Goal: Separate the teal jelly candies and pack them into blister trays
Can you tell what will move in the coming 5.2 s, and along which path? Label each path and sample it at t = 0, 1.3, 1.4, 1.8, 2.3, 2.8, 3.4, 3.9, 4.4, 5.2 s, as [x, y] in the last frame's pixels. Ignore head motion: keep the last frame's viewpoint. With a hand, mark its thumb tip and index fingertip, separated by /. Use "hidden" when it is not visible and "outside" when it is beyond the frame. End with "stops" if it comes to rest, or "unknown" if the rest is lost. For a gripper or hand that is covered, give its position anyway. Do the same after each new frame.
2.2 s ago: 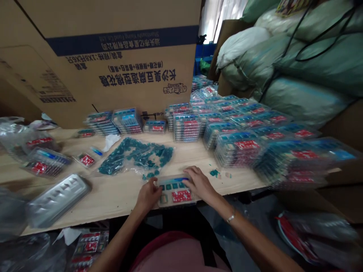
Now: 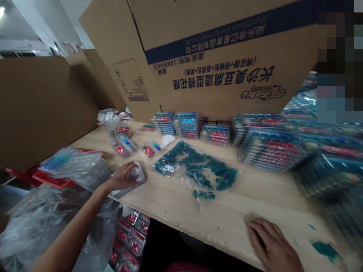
clear blister tray for teal pieces: [128, 178] [174, 193] [179, 195] [231, 223] [227, 222] [239, 231] [229, 226] stops
right hand: [250, 233]/[245, 226] [325, 250]/[314, 233] [298, 247]/[296, 227] [260, 236]/[261, 219] [265, 245]/[255, 226] [271, 262]/[258, 247] [222, 189]/[215, 190] [222, 181]/[216, 181] [227, 186]/[221, 180] [271, 208]/[260, 203]

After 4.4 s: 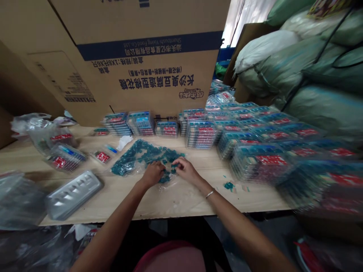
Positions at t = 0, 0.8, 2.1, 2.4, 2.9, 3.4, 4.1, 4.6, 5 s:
left hand: [162, 171]/[165, 170] [161, 173]/[164, 174] [184, 202]/[182, 193] [178, 205]/[181, 203] [165, 186]/[167, 181] [158, 176]/[159, 173] [178, 191]/[177, 196] [170, 199]/[172, 202] [170, 198]/[173, 201]
right hand: [177, 169]/[172, 166] [204, 175]/[198, 174] [193, 196]/[190, 198] [190, 201]/[189, 204] [177, 182]/[172, 183] [166, 171]/[163, 167] [181, 195]/[180, 192] [186, 204]/[183, 205] [185, 200]/[184, 199]

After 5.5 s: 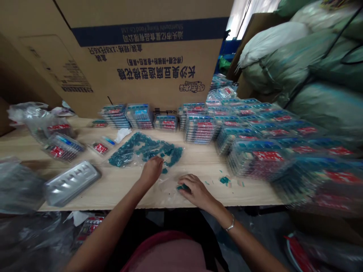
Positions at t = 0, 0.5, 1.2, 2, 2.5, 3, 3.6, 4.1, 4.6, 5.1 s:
clear blister tray for teal pieces: [177, 193] [179, 191] [179, 194] [181, 190] [180, 186] [182, 189] [181, 188] [180, 187] [183, 185] [191, 177]
blister tray with red card and blue stick: [103, 146] [103, 146] [103, 146] [103, 146] [103, 146] [103, 146] [103, 146] [103, 146] [102, 144] [117, 145]
teal jelly candy: hidden hidden hidden hidden [157, 150] [177, 180] [170, 186] [183, 167] stops
left hand: [161, 163]/[164, 165] [160, 157]/[164, 157] [164, 192]/[169, 192] [156, 153]/[159, 152] [154, 154]/[158, 151] [179, 184]/[174, 178] [165, 196]/[166, 198] [136, 174]/[137, 169] [107, 152]/[108, 152] [124, 160]/[123, 157]
right hand: [180, 190]/[178, 186] [183, 180]/[180, 182] [175, 194]/[174, 198] [193, 185]/[188, 185] [189, 187]/[185, 182] [180, 183]/[178, 183] [172, 187]/[171, 187] [189, 188]/[185, 183] [201, 188]/[196, 184] [202, 180]/[199, 183]

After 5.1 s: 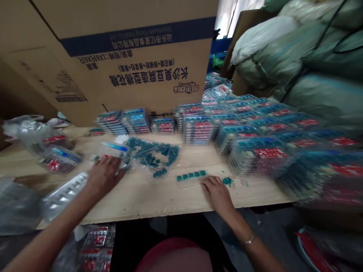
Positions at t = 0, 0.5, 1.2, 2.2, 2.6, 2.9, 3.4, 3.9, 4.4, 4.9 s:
clear blister tray for teal pieces: [192, 180] [195, 168] stops
blister tray with red card and blue stick: [112, 154] [165, 198] [172, 197] [133, 207] [127, 204] stops
left hand: [121, 169]/[120, 165] [179, 214]/[178, 206] [184, 212]/[185, 215] [160, 217]/[161, 216] [162, 211]/[164, 208] [164, 209]/[166, 209] [164, 208]/[166, 208] [165, 209]/[168, 207] [164, 208]/[168, 210] [161, 209]/[164, 205]
right hand: [203, 183]/[201, 186] [192, 192]/[189, 194] [191, 212]/[191, 215] [174, 207]/[175, 213] [169, 207]/[168, 206] [168, 208]/[167, 204] [169, 201]/[170, 205] [167, 214]/[169, 204] [171, 207]/[170, 204] [171, 200]/[169, 203]

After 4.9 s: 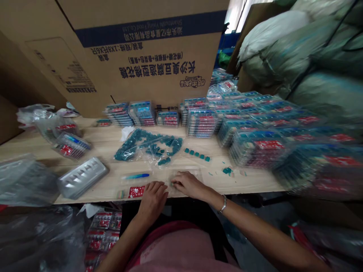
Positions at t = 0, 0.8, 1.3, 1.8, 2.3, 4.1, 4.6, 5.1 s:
blister tray with red card and blue stick: [135, 186] [137, 187] [141, 188] [143, 187] [143, 188] [146, 186] [147, 189] [144, 194]
left hand: [166, 191]/[168, 188] [125, 202]/[119, 195] [128, 204]/[124, 198] [130, 204]/[125, 198] [129, 205]/[125, 198] [132, 205]/[129, 199] [132, 207]/[130, 201] [128, 205]/[124, 195]
right hand: [175, 184]/[174, 187] [142, 194]/[143, 198] [121, 195]/[122, 197] [123, 196]/[126, 195] [123, 199]/[127, 197] [127, 197]/[130, 198] [129, 199]/[131, 198] [135, 195]/[136, 193]

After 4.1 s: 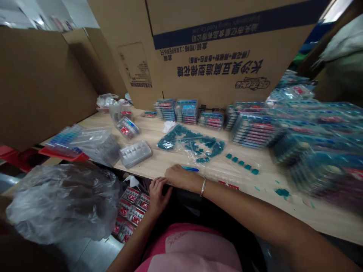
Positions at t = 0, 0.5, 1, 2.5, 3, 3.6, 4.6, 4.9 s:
left hand: [170, 188]/[169, 182] [170, 189]/[170, 183] [172, 185]/[169, 176] [172, 186]/[170, 173] [173, 177]/[170, 172] [167, 170]/[169, 171] [202, 188]/[204, 186] [204, 189]/[209, 188]
right hand: [169, 179]/[170, 181] [169, 181]/[170, 181] [179, 179]/[179, 178] [175, 179]/[172, 178] [174, 178]/[171, 179] [221, 187]/[215, 185] [216, 183]/[215, 184] [212, 180]/[210, 182]

